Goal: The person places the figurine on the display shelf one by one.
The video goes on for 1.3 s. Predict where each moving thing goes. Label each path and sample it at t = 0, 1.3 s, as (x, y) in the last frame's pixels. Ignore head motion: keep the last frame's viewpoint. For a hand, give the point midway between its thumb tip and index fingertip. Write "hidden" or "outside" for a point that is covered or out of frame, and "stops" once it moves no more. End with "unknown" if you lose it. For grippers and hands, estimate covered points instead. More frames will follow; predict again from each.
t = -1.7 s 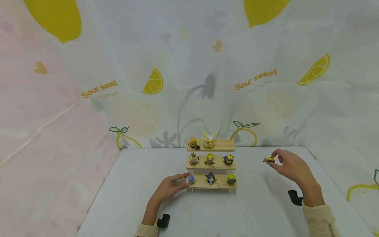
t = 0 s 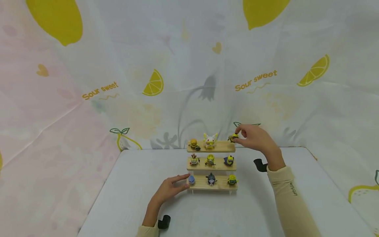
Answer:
right hand: (232, 139) (225, 142)

